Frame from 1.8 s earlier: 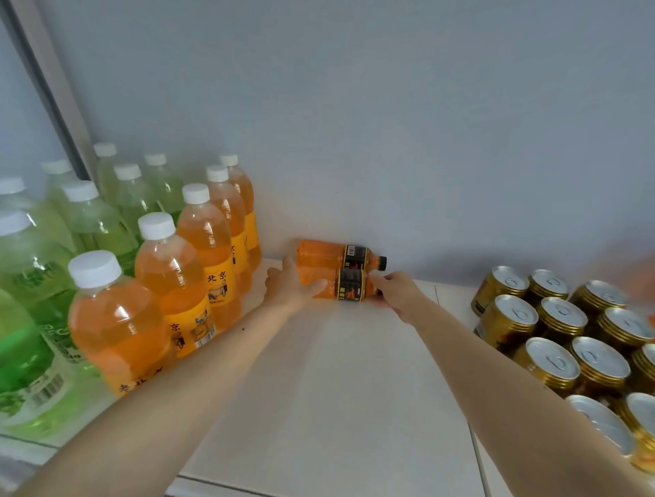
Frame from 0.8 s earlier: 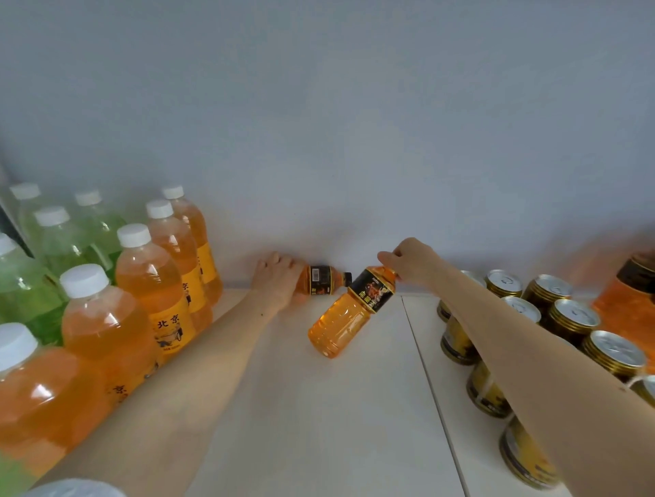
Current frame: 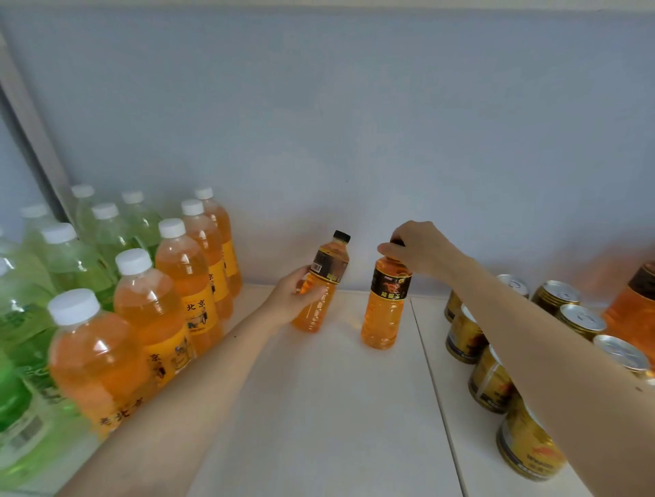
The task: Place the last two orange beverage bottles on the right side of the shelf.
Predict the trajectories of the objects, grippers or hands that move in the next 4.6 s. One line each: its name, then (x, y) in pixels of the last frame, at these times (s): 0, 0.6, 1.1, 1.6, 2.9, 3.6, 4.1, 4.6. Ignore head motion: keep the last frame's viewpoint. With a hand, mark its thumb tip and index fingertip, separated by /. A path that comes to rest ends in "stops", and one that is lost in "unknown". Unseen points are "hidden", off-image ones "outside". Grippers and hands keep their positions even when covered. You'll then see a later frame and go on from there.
orange drink bottle with black cap: (387, 299) (383, 307) (385, 307) (414, 340) outside outside outside outside
orange drink bottle with black cap: (320, 285) (310, 305) (311, 306) (336, 328) outside outside outside outside
left hand: (327, 288)/(324, 268) (319, 321)/(302, 279) (328, 284)/(310, 264) (352, 300)/(342, 274) outside outside outside outside
right hand: (379, 245)/(393, 253) (369, 266)/(381, 265) (377, 263)/(381, 260) (415, 278)/(420, 279) outside outside outside outside

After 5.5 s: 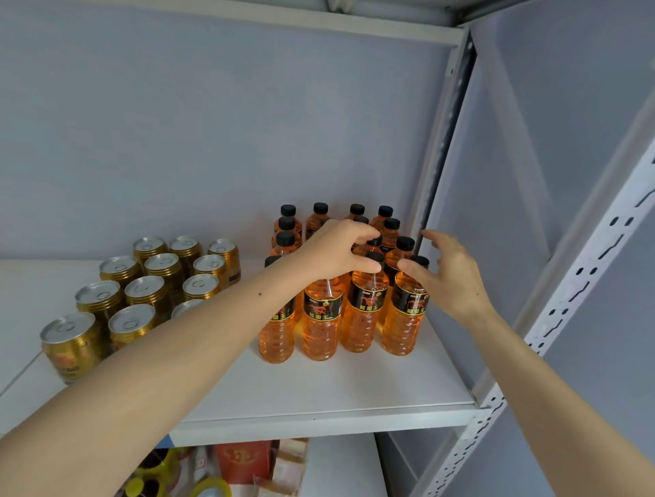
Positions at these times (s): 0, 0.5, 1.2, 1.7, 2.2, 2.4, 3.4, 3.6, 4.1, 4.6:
orange drink bottle with black cap: (364, 305) (364, 307) (368, 315) stops
left hand: (379, 265)/(378, 227) (382, 267)/(389, 247) (387, 276)/(393, 256) (386, 275)/(393, 256) (376, 231)/(377, 219) (371, 243)/(375, 219) (382, 229)/(381, 214) (363, 212)/(359, 197) (369, 227)/(370, 218) (364, 206)/(361, 195)
right hand: (400, 260)/(422, 230) (409, 267)/(409, 256) (415, 272)/(410, 262) (411, 278)/(411, 263) (417, 231)/(423, 227) (396, 236)/(408, 224) (402, 226)/(408, 226) (394, 213)/(403, 208) (384, 223)/(387, 217) (386, 213)/(397, 206)

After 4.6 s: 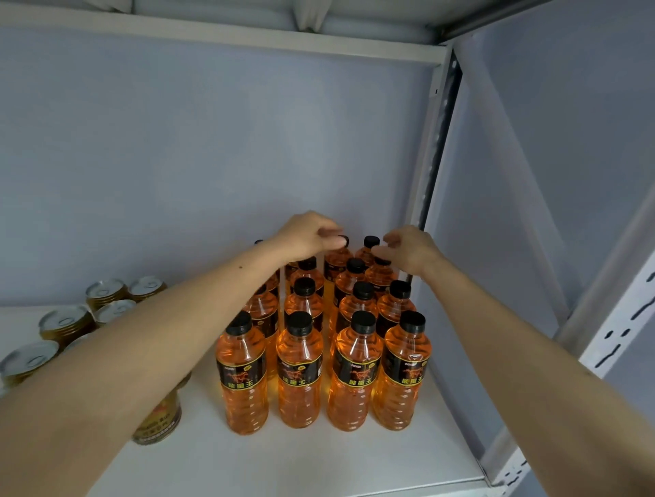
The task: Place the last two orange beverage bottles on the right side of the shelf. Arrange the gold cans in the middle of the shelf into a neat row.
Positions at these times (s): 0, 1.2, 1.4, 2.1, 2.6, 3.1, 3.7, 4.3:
orange drink bottle with black cap: (243, 377) (243, 377) (243, 377) (244, 375) (259, 374) (257, 375) (254, 368) (254, 368)
gold can: (53, 413) (53, 413) (53, 413) (53, 413) (53, 413) (53, 413) (53, 413) (22, 433)
left hand: (345, 242)/(343, 227) (268, 290)/(273, 268) (266, 289)/(271, 268) (250, 339)/(262, 305) (262, 335)/(272, 301) (257, 338)/(268, 295) (118, 343)/(127, 305) (43, 422)/(79, 384)
right hand: (371, 247)/(383, 237) (304, 286)/(309, 277) (300, 286)/(304, 277) (283, 339)/(281, 321) (295, 338)/(293, 321) (286, 343)/(286, 324) (157, 337)/(170, 277) (115, 410)/(139, 374)

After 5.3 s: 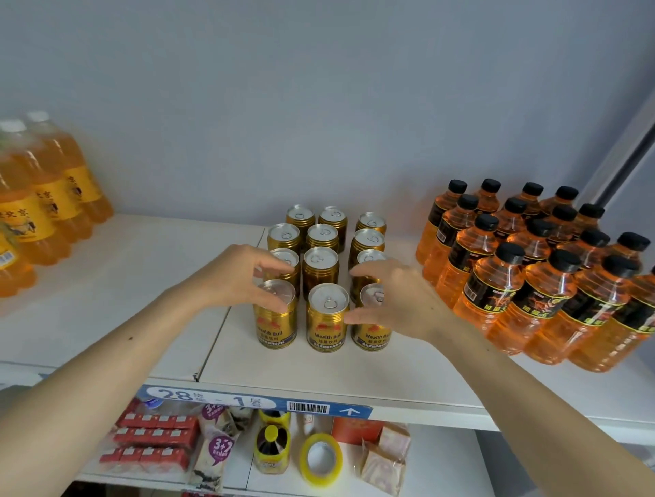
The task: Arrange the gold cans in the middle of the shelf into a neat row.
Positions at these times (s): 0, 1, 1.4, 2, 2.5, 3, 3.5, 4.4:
gold can: (370, 264) (370, 264) (370, 264) (368, 281) (374, 286) stops
left hand: (286, 308)/(296, 267) (325, 315)/(339, 276) (324, 314)/(337, 276) (293, 236)/(293, 220) (293, 224)/(293, 211) (287, 232)/(288, 225) (297, 233)/(296, 228) (301, 215)/(298, 209)
right hand: (341, 315)/(348, 274) (364, 323)/(363, 291) (362, 321)/(363, 289) (325, 260)/(331, 240) (317, 263)/(334, 257) (306, 240)/(324, 229) (314, 240)/(334, 232) (370, 213)/(368, 212)

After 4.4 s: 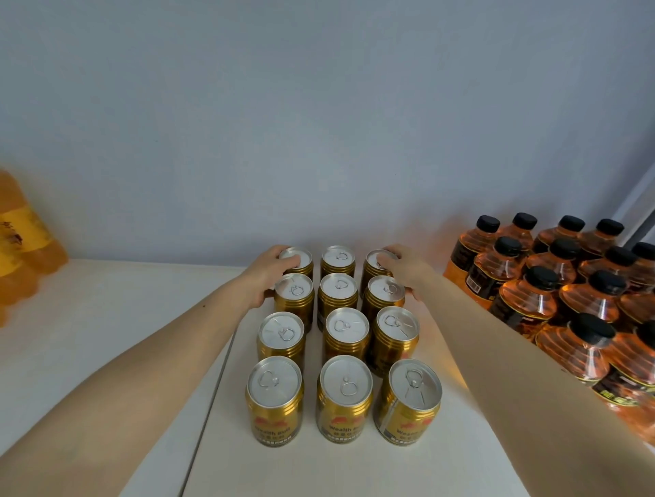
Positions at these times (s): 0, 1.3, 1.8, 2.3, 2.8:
left hand: (300, 258)/(295, 250) (287, 322)/(294, 316) (256, 325)/(287, 327) (255, 349)/(288, 339) (377, 432)/(345, 335)
right hand: (382, 253)/(378, 250) (390, 306)/(387, 321) (414, 307)/(413, 316) (439, 356)/(415, 347) (384, 427)/(412, 370)

